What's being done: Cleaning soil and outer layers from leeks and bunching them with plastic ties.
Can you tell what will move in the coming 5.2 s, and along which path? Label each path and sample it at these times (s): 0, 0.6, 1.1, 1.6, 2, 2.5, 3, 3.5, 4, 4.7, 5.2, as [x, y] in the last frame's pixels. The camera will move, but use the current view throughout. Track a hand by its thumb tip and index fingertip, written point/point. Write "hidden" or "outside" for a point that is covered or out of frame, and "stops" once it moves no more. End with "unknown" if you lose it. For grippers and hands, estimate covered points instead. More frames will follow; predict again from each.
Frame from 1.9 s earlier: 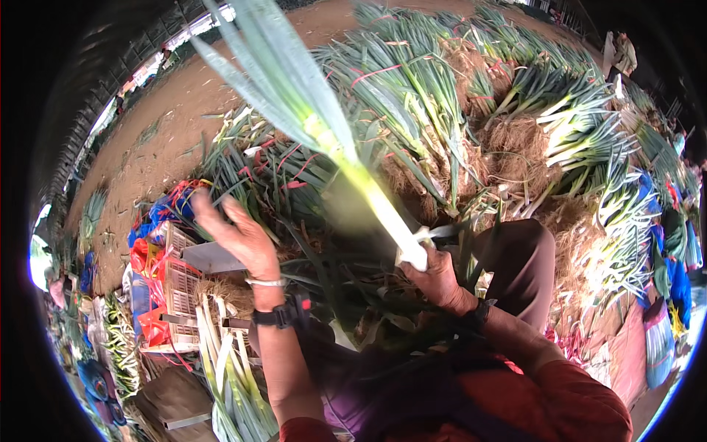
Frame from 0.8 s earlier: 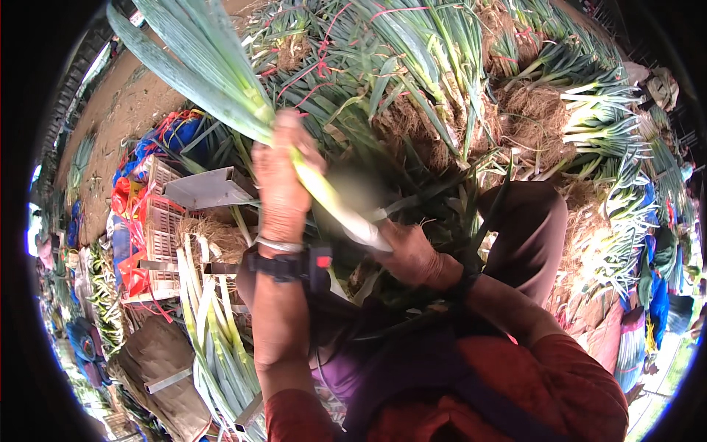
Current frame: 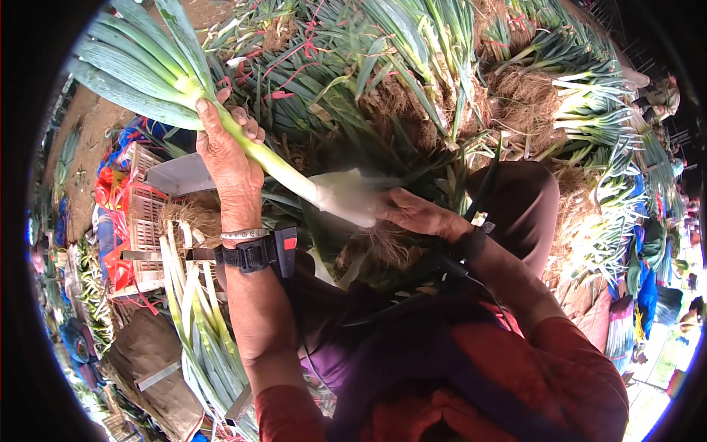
large leek with fanned blue-green leaves: [215, 113] [262, 110] [166, 141] [186, 147] [189, 147] [245, 123] [229, 81] [229, 141] [223, 138] stops
thick leek with bent green leaves: hidden hidden hidden hidden hidden hidden hidden hidden [354, 127] [349, 132] [387, 135]
left hand: [201, 101]/[229, 91] [260, 108]/[292, 100] [129, 146]/[188, 100] [147, 158]/[190, 124] [142, 172]/[183, 123] [249, 114]/[259, 117] [301, 148]/[266, 126] [336, 194]/[336, 173] [338, 204]/[339, 170] [368, 208]/[369, 179] [361, 174]/[354, 172]
right hand: [371, 215]/[363, 211] [354, 191]/[351, 185] [427, 199]/[428, 186] [363, 240]/[357, 210] [374, 173]/[368, 158] [336, 230]/[336, 217] [320, 170]/[322, 162] [258, 169]/[263, 160] [384, 150]/[386, 141] [375, 168]/[376, 171] [433, 192]/[443, 186]

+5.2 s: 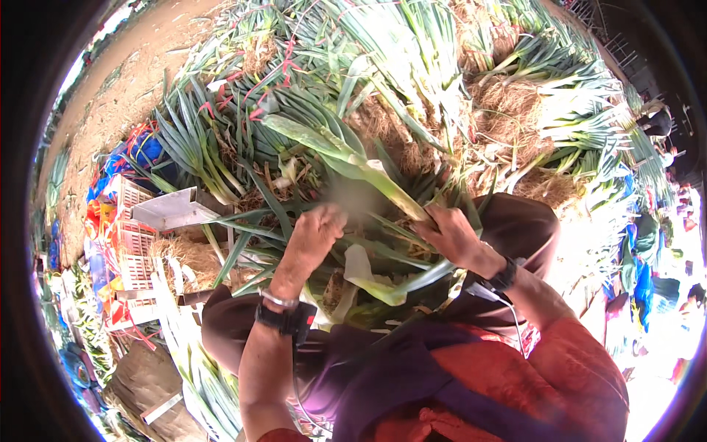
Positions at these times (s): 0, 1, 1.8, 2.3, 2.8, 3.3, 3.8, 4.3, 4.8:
thick leek with bent green leaves: [370, 171] [243, 180] [239, 203] [263, 197] [243, 191] [202, 202] [203, 210] [157, 234] [165, 239]
left hand: [345, 215]/[339, 210] [192, 156]/[204, 134] [172, 171]/[199, 140] [210, 159]/[231, 132] [201, 162]/[212, 146] [155, 175]/[180, 157] [157, 188]/[174, 178] [110, 238]/[132, 195] [108, 254]/[125, 199]
right hand: [419, 229]/[430, 221] [359, 268]/[360, 241] [378, 235]/[378, 228] [316, 241]/[317, 220] [340, 291]/[333, 287] [330, 203]/[329, 196] [387, 253]/[381, 242] [378, 239]/[379, 233] [311, 256]/[306, 239]

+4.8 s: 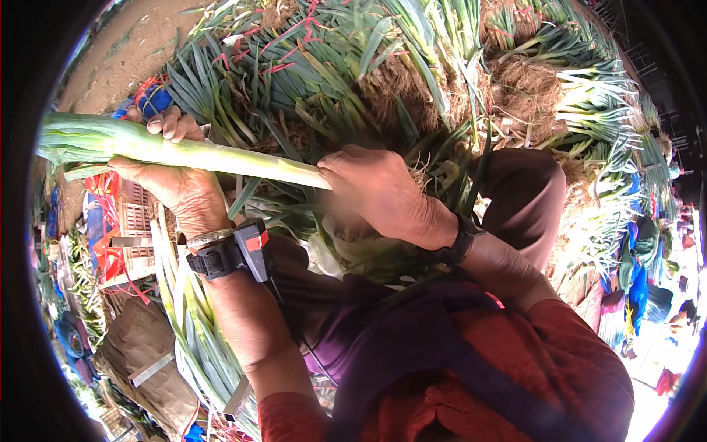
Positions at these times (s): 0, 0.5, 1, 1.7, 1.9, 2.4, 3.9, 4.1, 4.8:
thick leek with bent green leaves: [177, 151] [171, 172] [162, 200] [159, 199] [126, 191] [159, 196] [263, 96] [366, 81] [118, 365]
left hand: [108, 173]/[137, 115] [97, 194]/[137, 113] [107, 188]/[116, 146] [95, 202]/[118, 146] [102, 209]/[132, 146] [114, 201]/[131, 181] [281, 92]/[291, 72] [385, 84]/[384, 82] [108, 327]/[104, 331]
right hand: [336, 184]/[332, 166] [353, 163]/[348, 170] [421, 203]/[409, 189] [421, 184]/[420, 174] [389, 170]/[384, 154] [424, 201]/[417, 190] [364, 246]/[357, 236] [394, 245]/[390, 239] [385, 196]/[386, 188]

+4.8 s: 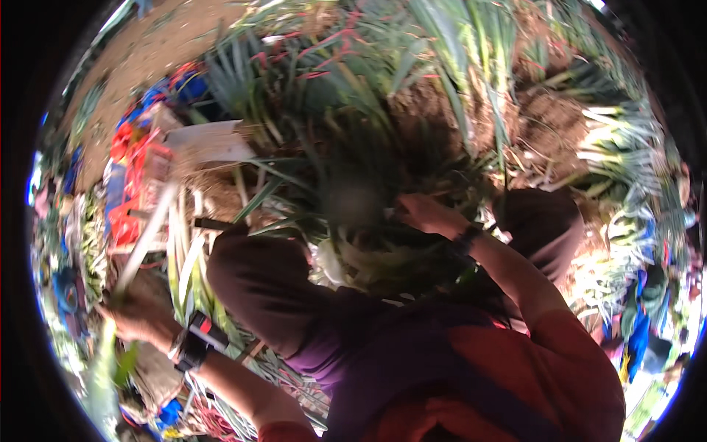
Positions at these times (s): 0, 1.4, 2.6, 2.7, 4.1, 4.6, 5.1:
slender leek with long trailing leaf: hidden [366, 79] [372, 68] [378, 70] [279, 137] [300, 133] [260, 131]
left hand: [110, 283]/[105, 286] [295, 109]/[310, 122] [391, 182]/[386, 188] [381, 154]/[379, 163] [231, 93]/[243, 75] [254, 92]/[266, 77] [212, 94]/[227, 75]
right hand: [400, 214]/[403, 207] [382, 131]/[381, 135] [419, 199]/[428, 173] [419, 200]/[429, 175] [400, 216]/[391, 210] [328, 177]/[338, 158] [338, 254]/[334, 244]

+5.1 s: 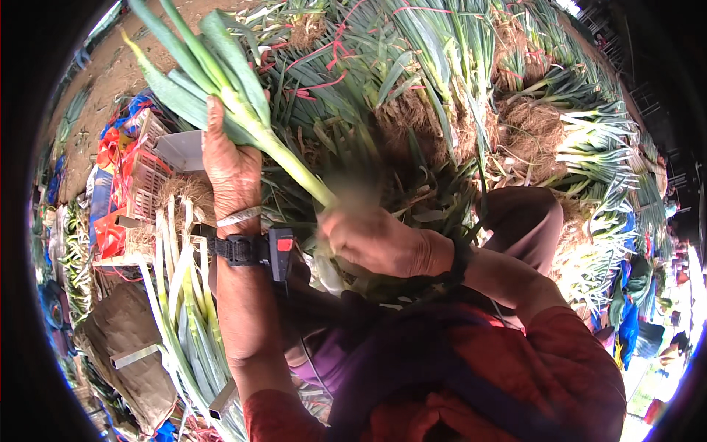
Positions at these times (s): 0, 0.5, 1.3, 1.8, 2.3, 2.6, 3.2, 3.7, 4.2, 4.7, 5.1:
slender leek with long trailing leaf: [261, 135] [191, 146] [195, 139] [166, 171] [190, 149] [213, 150] [142, 181] [159, 175] [194, 144] [185, 161] [189, 78]
left hand: [211, 97]/[224, 80] [133, 130]/[145, 110] [151, 125]/[176, 97] [122, 145]/[130, 123] [144, 130]/[181, 103] [190, 107]/[217, 105] [122, 148]/[143, 101] [116, 155]/[138, 138] [165, 126]/[178, 110] [167, 140]/[177, 129] [218, 111]/[224, 102]
right hand: [341, 258]/[338, 247] [415, 242]/[408, 235] [319, 185]/[316, 181] [419, 220]/[415, 209] [334, 212]/[327, 207] [335, 254]/[322, 245] [408, 242]/[404, 236] [394, 249]/[385, 239] [345, 185]/[350, 164] [400, 183]/[398, 163] [307, 161]/[313, 150]

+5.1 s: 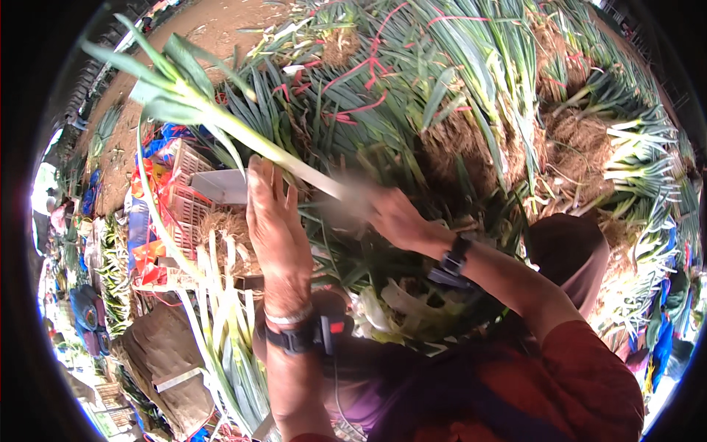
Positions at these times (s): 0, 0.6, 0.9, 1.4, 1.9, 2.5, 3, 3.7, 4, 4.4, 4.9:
slender leek with long trailing leaf: [219, 117] [265, 152] [265, 152] [265, 152] [265, 152] hidden hidden hidden hidden hidden hidden
leek with broad pale green leaves: hidden hidden [411, 164] [422, 174] [436, 172] [406, 190] [333, 161] [364, 183] [308, 182] [337, 189] [349, 166]
left hand: [252, 180]/[258, 160] [286, 209]/[311, 202] [362, 208]/[379, 205] [408, 205]/[422, 211] [379, 180]/[383, 184] [375, 157]/[373, 136] [311, 149]/[311, 137] [309, 174]/[293, 168] [242, 166]/[242, 158] [270, 174]/[290, 134] [358, 195]/[328, 146]
right hand: [354, 214]/[360, 201] [416, 185]/[418, 183] [423, 196]/[428, 192] [445, 209]/[439, 209] [471, 234]/[477, 228] [456, 258]/[462, 228] [464, 217]/[465, 203] [487, 249]/[490, 234] [467, 250]/[466, 224] [424, 312]/[426, 308] [421, 305]/[423, 296]

